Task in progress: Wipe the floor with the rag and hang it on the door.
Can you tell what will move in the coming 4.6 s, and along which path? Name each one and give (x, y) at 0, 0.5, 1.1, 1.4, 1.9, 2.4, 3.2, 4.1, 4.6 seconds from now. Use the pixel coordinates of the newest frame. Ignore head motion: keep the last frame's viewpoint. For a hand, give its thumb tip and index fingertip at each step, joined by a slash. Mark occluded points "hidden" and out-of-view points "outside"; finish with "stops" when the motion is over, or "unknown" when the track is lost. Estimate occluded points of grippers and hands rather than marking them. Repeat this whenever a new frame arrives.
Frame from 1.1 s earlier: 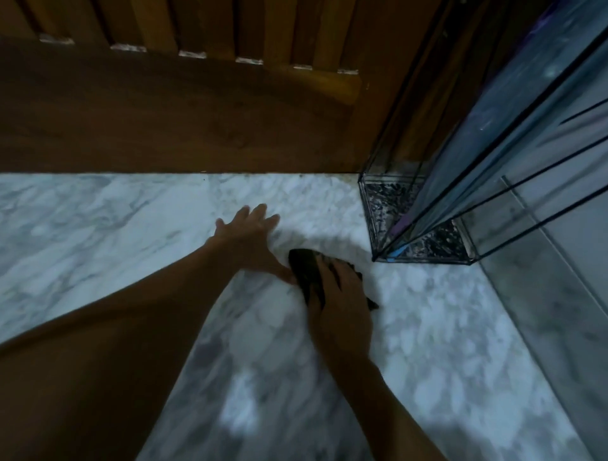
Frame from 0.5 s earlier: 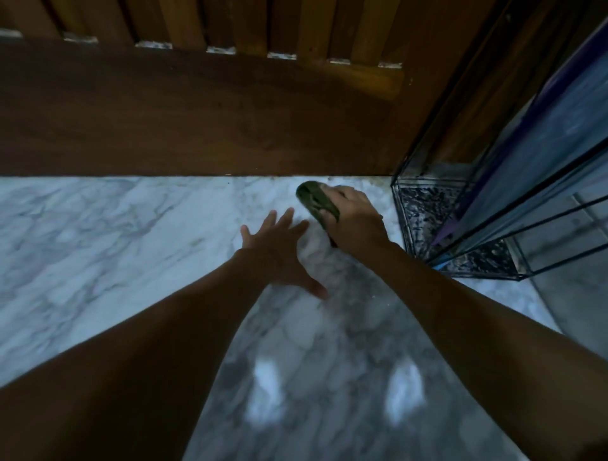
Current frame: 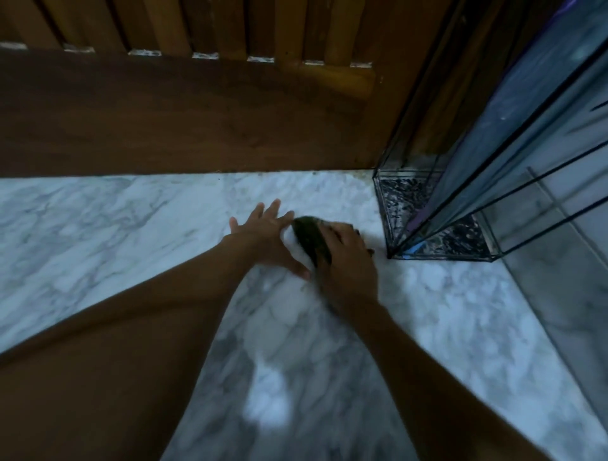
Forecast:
green striped rag: (313, 238) (460, 284) (355, 319) (309, 318) (462, 46) hidden hidden hidden hidden
left hand: (309, 277)/(293, 209) (354, 316)/(333, 272) (327, 308)/(326, 272) (293, 306)/(300, 302) unknown
right hand: (321, 252)/(323, 226) (469, 298)/(472, 269) (346, 343)/(353, 314) (314, 328)/(309, 319) unknown

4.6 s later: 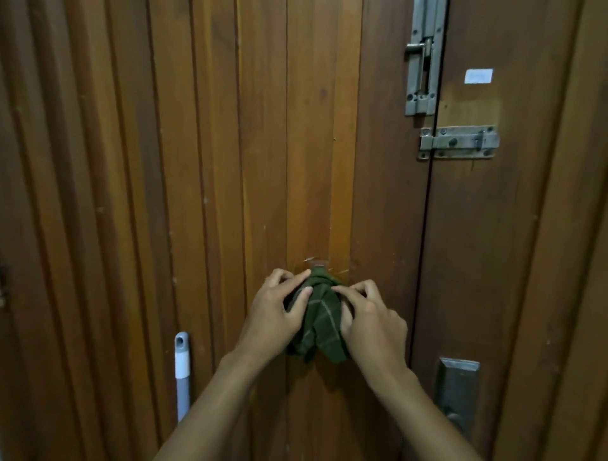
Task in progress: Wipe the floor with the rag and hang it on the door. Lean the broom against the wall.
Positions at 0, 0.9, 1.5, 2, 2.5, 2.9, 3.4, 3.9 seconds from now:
green striped rag: (320, 316) (306, 315) (313, 319) (313, 319) (313, 319) (313, 319) hidden hidden
broom with grey handle and orange head: (183, 404) (183, 404) outside outside outside hidden hidden hidden
left hand: (311, 288)/(308, 265) (281, 298)/(286, 289) (188, 403)/(175, 388) (190, 415)/(196, 404) outside/(303, 418) unknown
right hand: (339, 299)/(333, 285) (317, 317)/(330, 289) (185, 460)/(197, 433) outside outside outside unknown

